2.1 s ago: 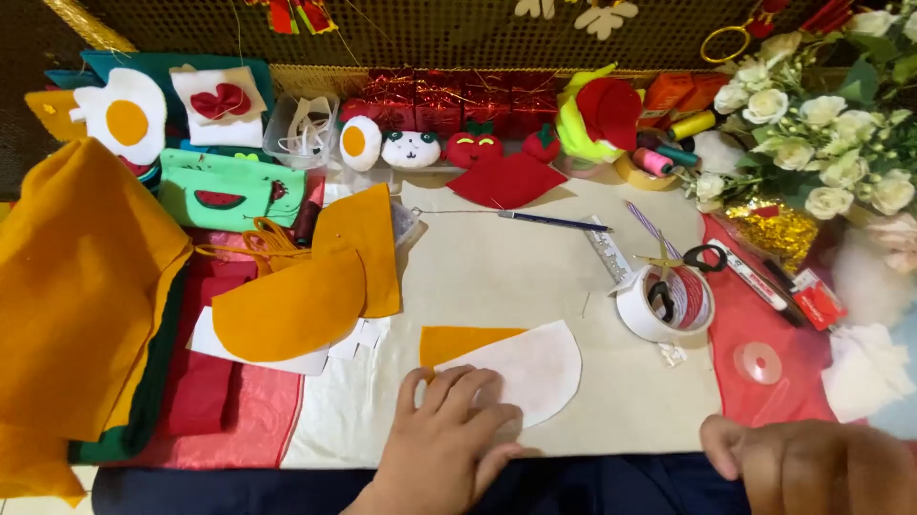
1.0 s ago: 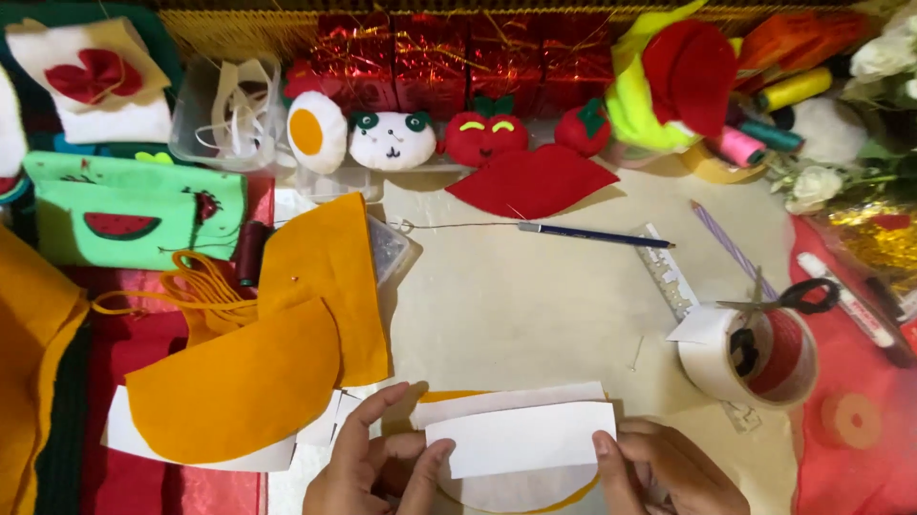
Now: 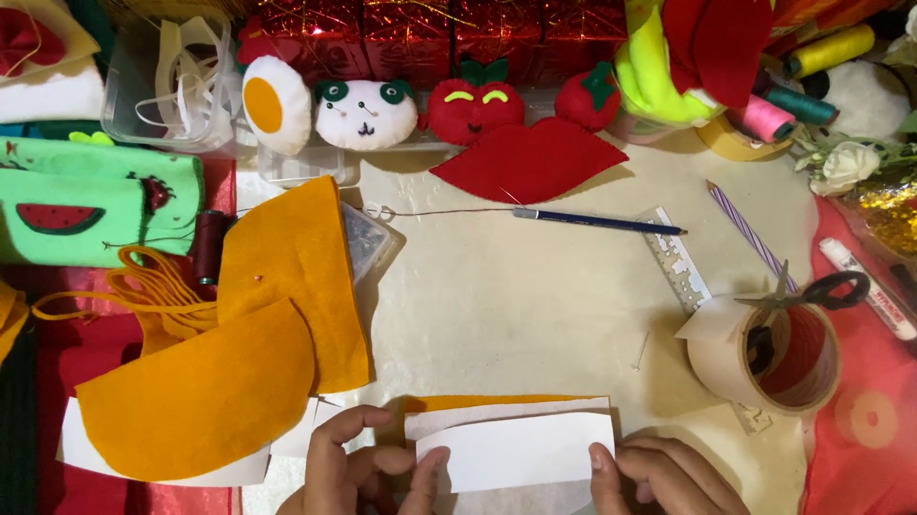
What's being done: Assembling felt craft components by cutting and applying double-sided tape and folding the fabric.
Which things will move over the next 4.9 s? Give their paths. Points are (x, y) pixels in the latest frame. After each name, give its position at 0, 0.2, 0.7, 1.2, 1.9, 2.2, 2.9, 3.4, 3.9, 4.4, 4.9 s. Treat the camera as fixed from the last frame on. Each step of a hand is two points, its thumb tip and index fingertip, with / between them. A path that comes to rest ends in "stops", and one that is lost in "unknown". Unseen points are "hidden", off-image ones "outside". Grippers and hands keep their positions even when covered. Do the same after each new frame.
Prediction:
left hand: (442, 447)/(386, 425) (439, 442)/(382, 424) (439, 444)/(382, 425) (437, 443)/(378, 428) (432, 428)/(379, 435) (432, 426)/(381, 433) (436, 427)/(381, 433) (437, 432)/(383, 427) stops
right hand: (603, 445)/(609, 473) (598, 440)/(606, 477) (599, 428)/(606, 481) (599, 426)/(611, 488) (595, 424)/(611, 488) (593, 423)/(612, 489) (591, 422)/(614, 487) (588, 422)/(614, 485) stops

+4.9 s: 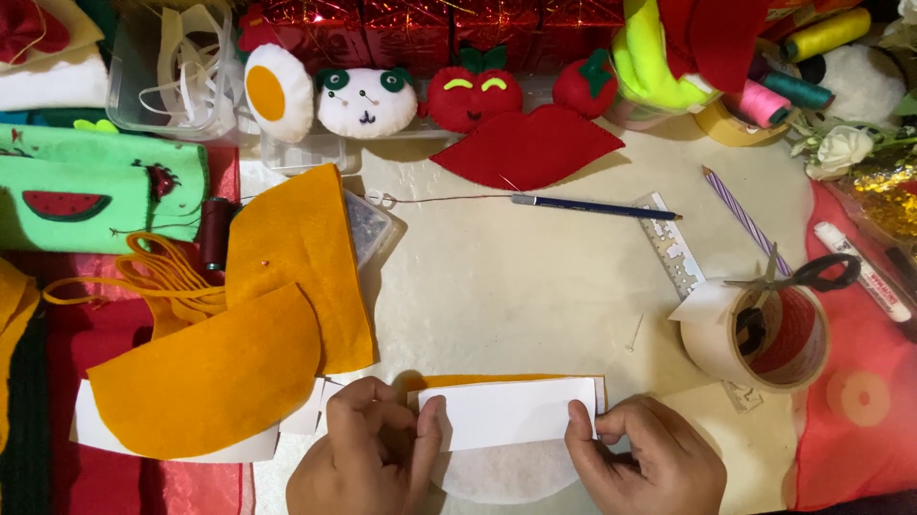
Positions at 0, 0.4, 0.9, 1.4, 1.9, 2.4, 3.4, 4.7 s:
black-handled scissors: (801, 278) (801, 278) (801, 278) (801, 278) (801, 278) (801, 278) (801, 278) (865, 300)
left hand: (432, 404)/(380, 392) (427, 402)/(383, 383) (426, 413)/(390, 392) (529, 510)/(495, 398) (480, 438)/(490, 395) (532, 507)/(507, 406) (510, 446)/(511, 420) outside
right hand: (580, 398)/(605, 443) (583, 397)/(591, 394) (596, 453)/(614, 391) (520, 491)/(536, 392) (553, 511)/(550, 400) outside/(515, 414) outside/(567, 408) (865, 309)/(891, 289)

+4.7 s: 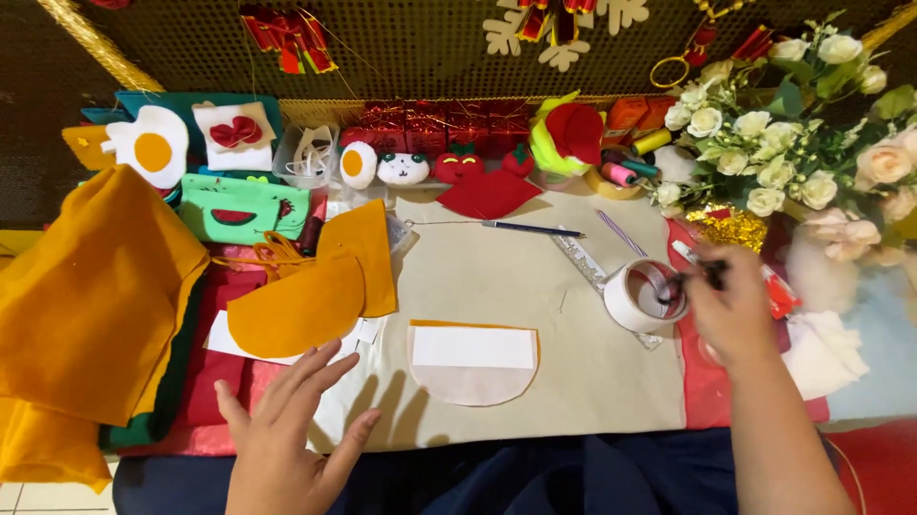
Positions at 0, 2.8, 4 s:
roll of double-sided tape: (645, 296) (479, 505) outside
black-handled scissors: (696, 273) outside outside
left hand: (375, 415)/(354, 358) outside outside
right hand: (697, 278)/(705, 263) outside outside

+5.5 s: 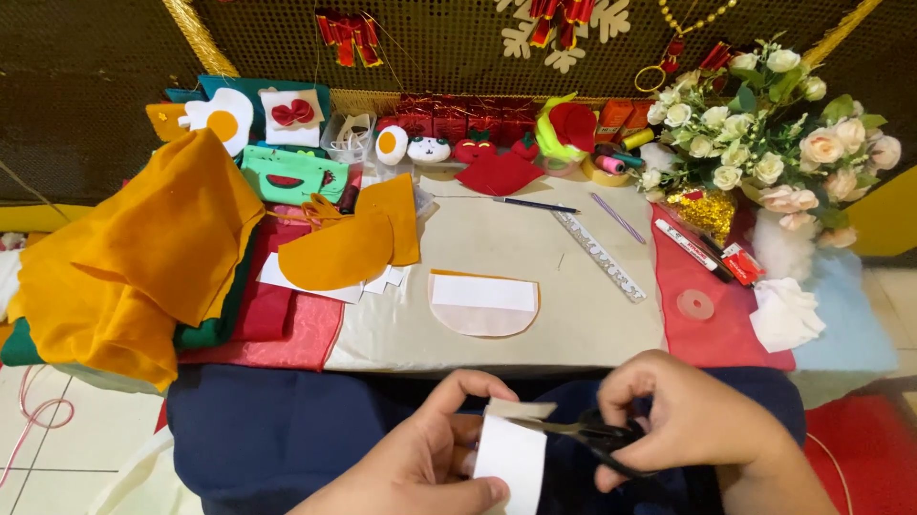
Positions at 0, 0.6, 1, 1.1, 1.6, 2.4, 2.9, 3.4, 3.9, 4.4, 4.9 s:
roll of double-sided tape: (506, 476) (469, 409) (469, 405) (459, 391) (451, 389) (449, 388) (450, 389) (451, 390) (465, 374) (481, 383) (498, 392)
black-handled scissors: (590, 433) (583, 311) (589, 307) (589, 307) (589, 307) (589, 307) (589, 307) (589, 307) (589, 307) (593, 312) (558, 385)
small white tape piece: (520, 409) (473, 336) (501, 328) (505, 320) (501, 327) (499, 328) (502, 315) stops
left hand: (507, 489)/(515, 405) (473, 385)/(473, 336) (457, 369)/(456, 319) (444, 354)/(434, 305) (435, 339)/(455, 317) (435, 340)/(454, 317) (433, 340)/(455, 318) (436, 340)/(456, 319) (465, 391)/(465, 338) (485, 412)/(480, 365) (499, 416)/(477, 342)
right hand: (603, 473)/(631, 437) (560, 327)/(566, 307) (524, 324)/(524, 336) (526, 321)/(526, 330) (515, 327)/(520, 336) (515, 329)/(521, 337) (531, 312)/(541, 319) (480, 384)/(486, 312) (605, 324)/(619, 297) (607, 332)/(608, 311) (525, 400)/(546, 352)

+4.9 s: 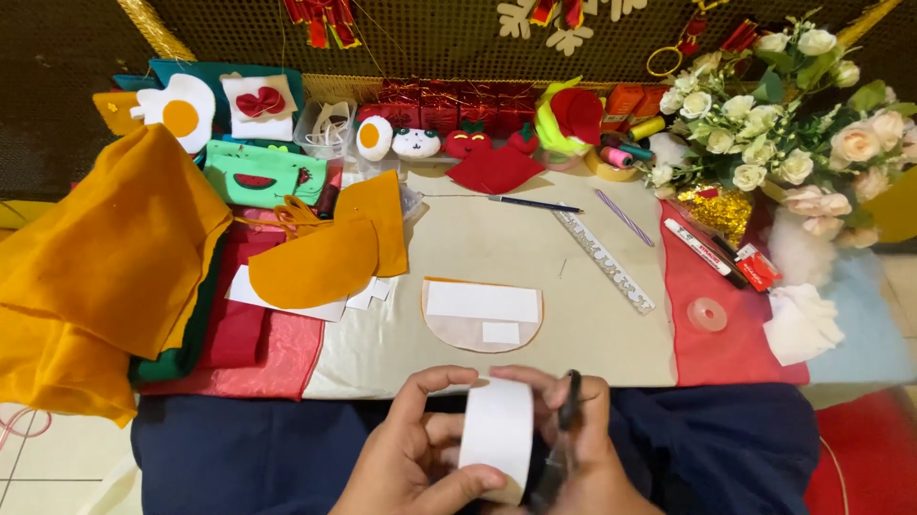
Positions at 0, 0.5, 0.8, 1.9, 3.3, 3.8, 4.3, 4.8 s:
roll of double-sided tape: (496, 438) (510, 418) (491, 438) (490, 513) outside outside outside (575, 373)
black-handled scissors: (563, 429) (558, 458) (548, 453) (582, 482) (569, 488) (602, 365) (596, 322) (596, 322)
small white tape piece: hidden hidden hidden hidden (510, 482) (478, 414) (478, 404) (435, 350)
left hand: (497, 474)/(471, 382) (493, 450)/(471, 403) (487, 473)/(469, 416) outside/(513, 441) outside/(522, 458) (500, 506)/(489, 400) (487, 457)/(484, 397) (420, 399)/(368, 309)
right hand: (525, 443)/(548, 388) (562, 410)/(544, 359) (477, 489)/(538, 413) outside/(613, 474) outside/(602, 481) (609, 394)/(651, 377) (576, 369)/(594, 344) (593, 401)/(589, 354)

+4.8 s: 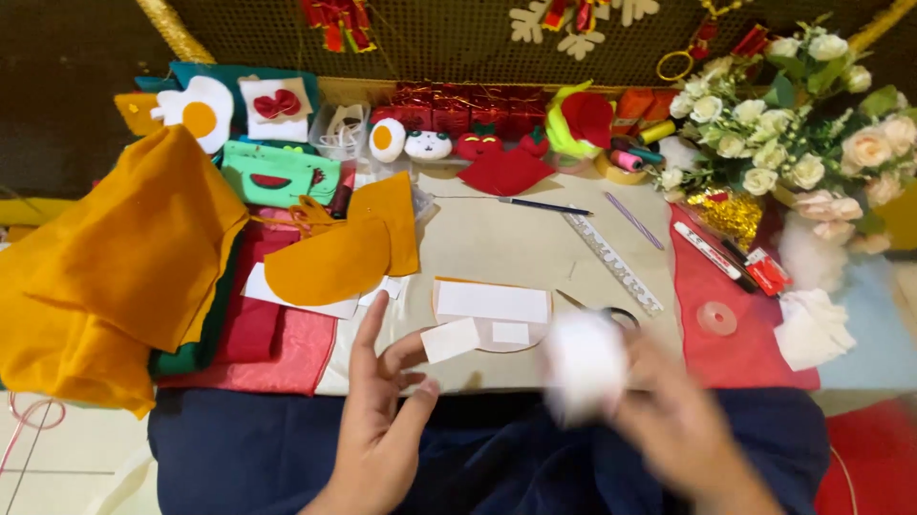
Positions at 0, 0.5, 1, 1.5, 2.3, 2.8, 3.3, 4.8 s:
white semicircular fabric piece: (493, 315) (493, 315) (493, 315) (488, 309) (489, 309) (489, 310) (489, 310) (499, 349)
long white tape strip: (493, 303) (493, 303) (493, 303) (485, 295) (485, 297) (486, 298) (486, 298) (503, 336)
roll of double-sided tape: (585, 368) (664, 275) stops
small white tape piece: (450, 340) (489, 355) (500, 336) (516, 289) (479, 331) (479, 330) (479, 330) (481, 364)
left hand: (434, 389)/(383, 300) (451, 411)/(431, 304) (458, 373)/(461, 286) (449, 346)/(463, 324) (457, 339)/(460, 324) (456, 343)/(459, 333) (457, 345)/(460, 340) (455, 348)/(452, 309)
right hand: (603, 395)/(599, 349) (560, 330)/(565, 314) (524, 343)/(516, 338) (532, 311)/(531, 307) (485, 332)/(496, 334) (486, 332)/(496, 333) (486, 330)/(519, 316) (497, 402)/(515, 368)

